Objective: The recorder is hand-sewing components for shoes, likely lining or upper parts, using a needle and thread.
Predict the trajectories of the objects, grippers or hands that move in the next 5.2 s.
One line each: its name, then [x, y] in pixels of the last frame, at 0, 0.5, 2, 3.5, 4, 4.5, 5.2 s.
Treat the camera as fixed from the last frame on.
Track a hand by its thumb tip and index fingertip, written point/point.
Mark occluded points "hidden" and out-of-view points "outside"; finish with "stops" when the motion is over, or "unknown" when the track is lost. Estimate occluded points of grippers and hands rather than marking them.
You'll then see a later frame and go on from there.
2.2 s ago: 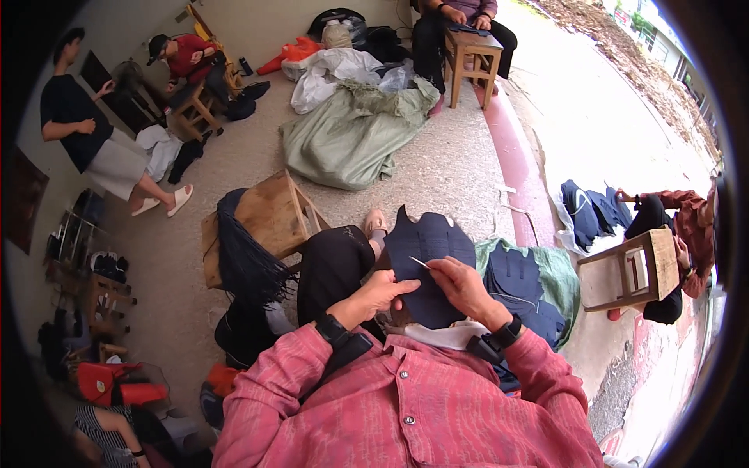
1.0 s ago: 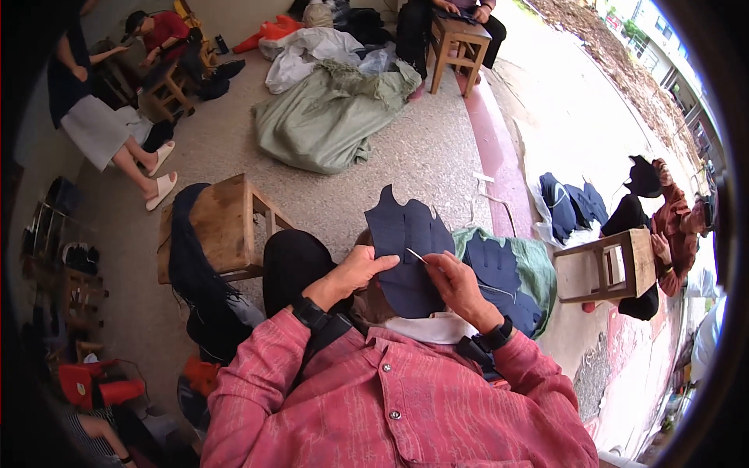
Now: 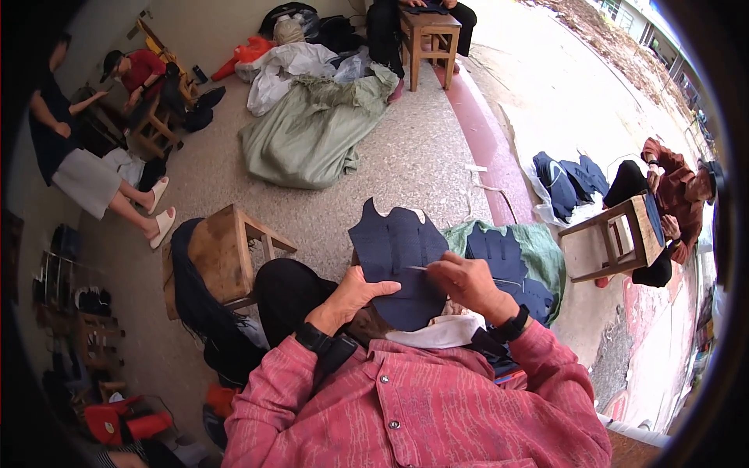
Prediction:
large metal needle: [419, 268] [456, 287] [413, 273] [419, 278] [413, 276] [408, 278] [406, 281]
left hand: [399, 286]/[400, 268] [405, 272]/[403, 258] [403, 285]/[402, 266] [404, 287]/[399, 265] [404, 289]/[400, 257] [405, 288]/[402, 258] [395, 272]/[394, 269]
right hand: [440, 277]/[436, 271] [463, 248]/[457, 248] [435, 278]/[430, 276] [444, 286]/[436, 279] [435, 280]/[431, 277] [427, 282]/[423, 284] [419, 285]/[423, 287]

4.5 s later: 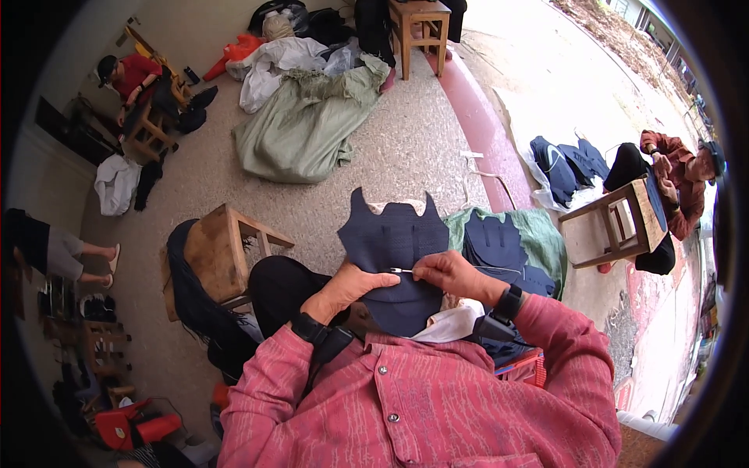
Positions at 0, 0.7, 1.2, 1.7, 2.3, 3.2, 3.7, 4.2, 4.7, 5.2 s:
large metal needle: [401, 270] [399, 273] [384, 267] [386, 264] [382, 265] [380, 265] [390, 262] [389, 261] [381, 264] [383, 264]
dark navy cord: hidden hidden hidden [307, 292] [371, 256] [380, 254] stops
left hand: [398, 280]/[395, 250] [387, 265]/[386, 261] [375, 278]/[376, 273] [283, 301]/[285, 299] [371, 260]/[378, 253] [371, 258]/[373, 250] [379, 264]/[383, 256] [377, 261]/[382, 257] stops
right hand: [421, 274]/[417, 275] [412, 277]/[417, 279] [398, 272]/[406, 270] [400, 268]/[407, 267] [394, 268]/[404, 267] [394, 264]/[399, 271] [397, 262]/[403, 272] [396, 260]/[402, 272] [391, 261]/[398, 274] [390, 261]/[397, 275]

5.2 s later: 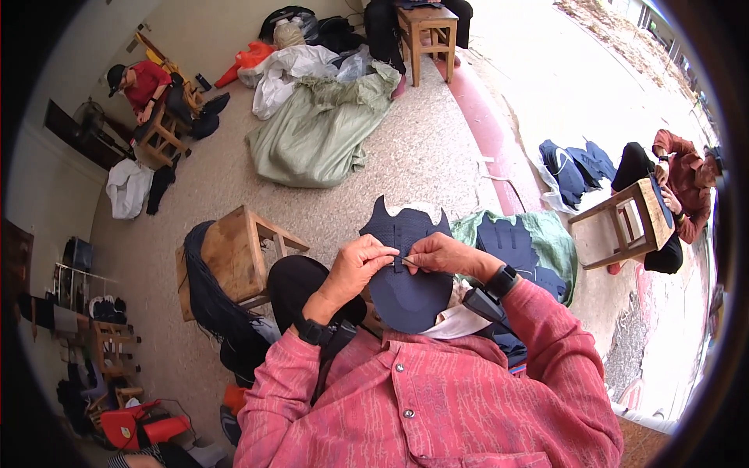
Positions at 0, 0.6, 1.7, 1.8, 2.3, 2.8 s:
dark navy cord: [398, 257] [398, 264] [395, 263] [395, 263] [384, 269] [380, 271]
left hand: [390, 260]/[396, 252] [393, 267]/[400, 258] [391, 270]/[395, 262] [391, 270]/[394, 262] [383, 277]/[384, 256] [383, 257]/[389, 255]
right hand: [408, 259]/[413, 273] [406, 264]/[412, 277] [406, 264]/[410, 276] [406, 264]/[410, 276] [407, 264]/[414, 276] [416, 272]/[419, 275]

